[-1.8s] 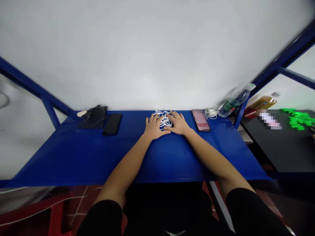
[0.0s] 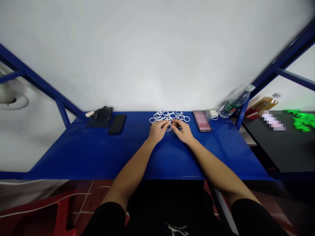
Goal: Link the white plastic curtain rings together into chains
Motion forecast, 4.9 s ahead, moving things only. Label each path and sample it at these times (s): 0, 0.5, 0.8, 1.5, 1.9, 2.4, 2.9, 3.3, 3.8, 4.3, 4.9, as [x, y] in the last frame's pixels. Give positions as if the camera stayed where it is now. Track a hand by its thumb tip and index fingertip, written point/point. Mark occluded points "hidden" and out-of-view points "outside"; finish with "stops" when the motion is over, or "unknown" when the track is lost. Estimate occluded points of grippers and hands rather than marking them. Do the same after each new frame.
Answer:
white plastic curtain ring: [168, 127] [170, 128] [170, 129] [171, 134] [167, 145] hidden hidden hidden hidden hidden hidden
white plastic curtain ring: hidden hidden hidden [179, 125] [178, 125] [176, 127] [173, 131] [172, 133] [174, 143] [174, 145] [168, 149]
white plastic curtain ring: hidden hidden hidden hidden hidden hidden hidden hidden [180, 119] [180, 125] [178, 127]
left hand: [168, 124]/[170, 122] [171, 126]/[172, 126] [171, 126]/[173, 126] [173, 131]/[175, 128] [174, 139]/[175, 139] [171, 130]/[172, 123] [171, 129]/[172, 133] [172, 131]/[171, 135] [174, 143]/[174, 144] [173, 144]/[175, 146] [170, 139]/[172, 141]
right hand: [171, 126]/[170, 121] [173, 126]/[171, 125] [173, 126]/[172, 125] [183, 122]/[180, 119] [178, 127]/[175, 123] [177, 128]/[175, 125] [177, 129]/[174, 129] [178, 127]/[174, 122] [180, 124]/[177, 119] [179, 128]/[175, 119] [179, 126]/[174, 124]

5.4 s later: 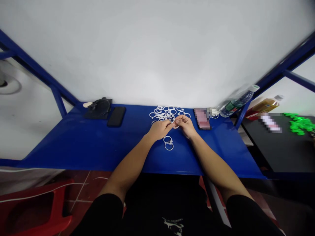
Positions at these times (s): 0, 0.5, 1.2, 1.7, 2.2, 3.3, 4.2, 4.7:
white plastic curtain ring: [175, 125] [173, 127] [173, 134] [173, 141] [173, 144] stops
white plastic curtain ring: [187, 115] [187, 115] [187, 115] [181, 117] [175, 122] [168, 142] stops
left hand: [173, 124]/[170, 129] [172, 123]/[170, 128] [176, 132]/[167, 136] [175, 138]/[172, 137] [173, 126]/[174, 122] [173, 126]/[170, 128] [171, 123]/[170, 126] [173, 125]/[172, 127]
right hand: [175, 120]/[176, 120] [173, 124]/[172, 123] [184, 117]/[183, 111] [180, 122]/[179, 119] [178, 121]/[175, 120] [179, 123]/[176, 119] [175, 124]/[175, 123] [177, 124]/[176, 124]

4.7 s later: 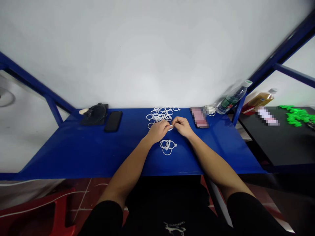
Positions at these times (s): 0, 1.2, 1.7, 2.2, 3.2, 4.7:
white plastic curtain ring: [170, 127] [170, 140] stops
white plastic curtain ring: hidden [166, 123] [166, 126] [168, 126] [169, 133] [166, 137]
white plastic curtain ring: hidden hidden [151, 126] [151, 126] [152, 125] [168, 126]
left hand: [170, 126]/[169, 129] [166, 122]/[167, 120] [166, 122]/[167, 126] [168, 123]/[169, 127] [156, 125]/[153, 124] [169, 125]/[167, 125]
right hand: [174, 125]/[172, 125] [166, 128]/[169, 125] [170, 125]/[167, 127] [172, 126]/[169, 128] [172, 129]/[172, 133] [171, 128]/[169, 127]

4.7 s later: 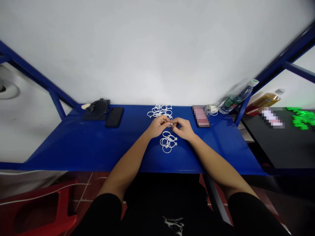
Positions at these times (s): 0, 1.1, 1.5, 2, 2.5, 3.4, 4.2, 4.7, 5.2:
white plastic curtain ring: hidden hidden hidden [171, 123] [171, 125] [170, 124] [170, 130] stops
left hand: [170, 123]/[168, 122] [169, 125]/[169, 127] [166, 124]/[166, 120] [169, 123]/[170, 121] [170, 124]/[169, 126] [170, 126]/[169, 128] [167, 121]/[168, 117] [168, 120]/[167, 124] [171, 123]/[165, 128]
right hand: [172, 126]/[170, 124] [172, 126]/[167, 124] [174, 123]/[170, 117] [171, 123]/[169, 123] [175, 124]/[171, 125] [173, 121]/[173, 115] [173, 121]/[171, 121] [173, 123]/[169, 125] [174, 123]/[172, 126]

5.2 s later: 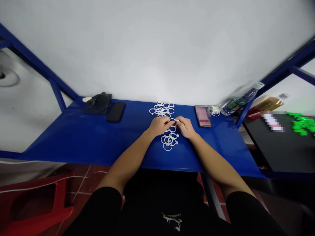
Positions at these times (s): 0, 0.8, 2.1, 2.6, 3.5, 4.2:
white plastic curtain ring: [173, 122] [166, 128] hidden hidden hidden hidden
white plastic curtain ring: hidden [166, 121] [172, 120] [171, 121] [172, 129] [172, 130]
left hand: [173, 121]/[166, 126] [166, 119]/[165, 120] [173, 120]/[173, 118] [168, 120]/[172, 119] [175, 128]/[173, 130] [175, 126]/[177, 127]
right hand: [176, 121]/[174, 124] [176, 123]/[171, 121] [174, 119]/[174, 121] [171, 122]/[174, 126] [172, 121]/[169, 119] [176, 119]/[172, 119]

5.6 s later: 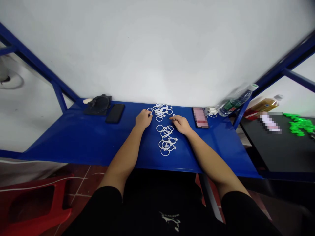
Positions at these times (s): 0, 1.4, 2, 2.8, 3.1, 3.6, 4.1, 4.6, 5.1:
white plastic curtain ring: [150, 111] [155, 111] [159, 114] [171, 124] [172, 124] [172, 126] stops
left hand: [151, 115]/[152, 114] [157, 114]/[158, 110] [157, 116]/[160, 113] [171, 129]/[168, 132] [173, 132]/[172, 132] [172, 131]/[174, 129] [176, 130]/[175, 130] [160, 121]/[160, 119] [161, 122]/[158, 119]
right hand: [175, 121]/[169, 120] [170, 126]/[166, 123] [169, 126]/[165, 125] [173, 118]/[171, 112] [172, 119]/[174, 117] [173, 121]/[171, 122] [176, 116]/[173, 116] [178, 118]/[174, 119] [178, 120]/[174, 120]

